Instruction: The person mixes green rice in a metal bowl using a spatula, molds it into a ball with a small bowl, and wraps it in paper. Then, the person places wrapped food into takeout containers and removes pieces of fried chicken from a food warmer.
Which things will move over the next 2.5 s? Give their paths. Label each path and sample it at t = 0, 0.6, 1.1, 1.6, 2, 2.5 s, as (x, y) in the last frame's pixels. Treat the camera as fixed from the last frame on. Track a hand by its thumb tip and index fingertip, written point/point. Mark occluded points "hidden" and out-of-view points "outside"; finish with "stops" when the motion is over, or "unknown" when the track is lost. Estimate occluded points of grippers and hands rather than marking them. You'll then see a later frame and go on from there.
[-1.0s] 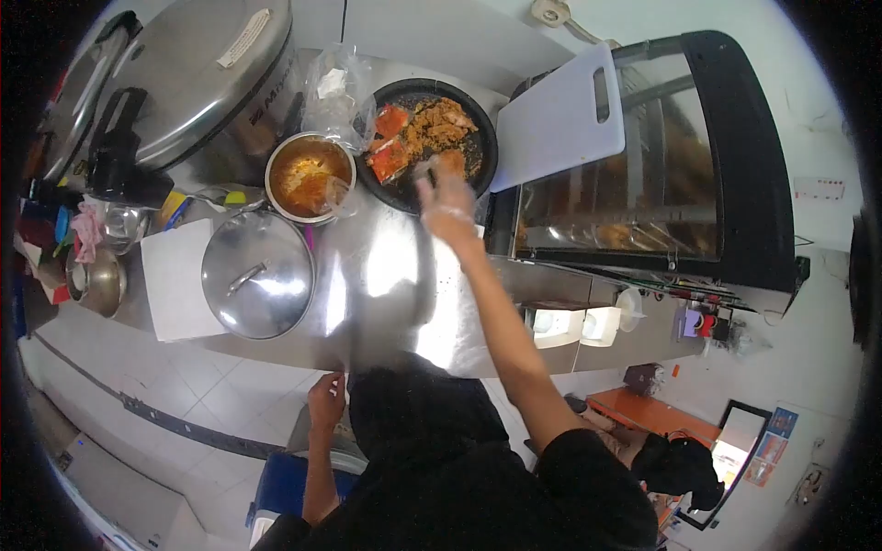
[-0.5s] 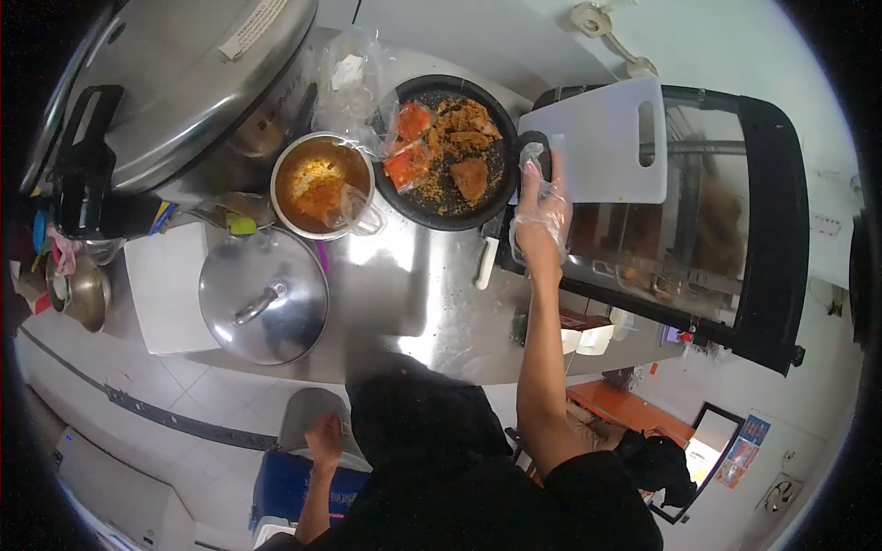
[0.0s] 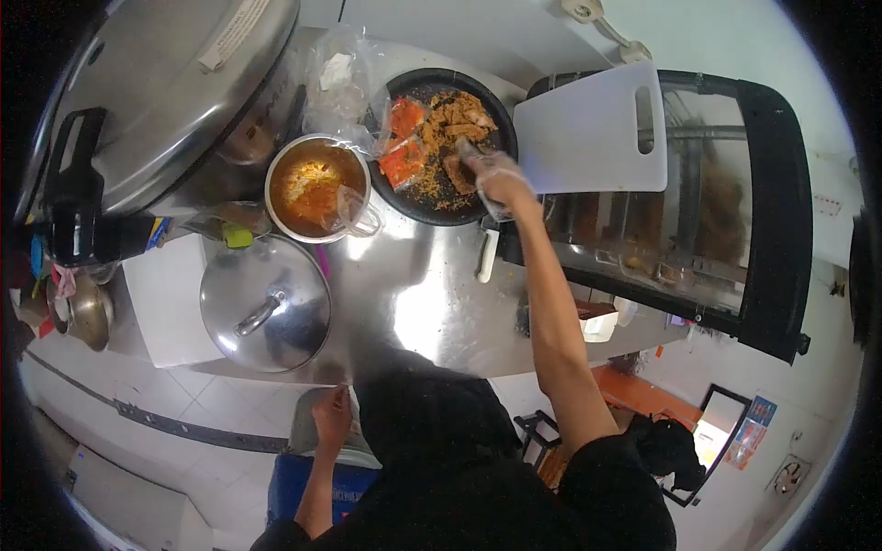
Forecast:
black stone pestle: (474, 163) (481, 153) (457, 173) (444, 205) stops
piece of fried chicken: (458, 174) (458, 174) (458, 174) (470, 161) (464, 152) (493, 185)
left hand: (344, 388)/(344, 386) (352, 397)/(352, 395) stops
right hand: (468, 174)/(485, 156) (476, 145)/(483, 134) (453, 176)/(472, 169) (459, 177)/(463, 161) (460, 170)/(450, 148) (519, 187)/(487, 166)

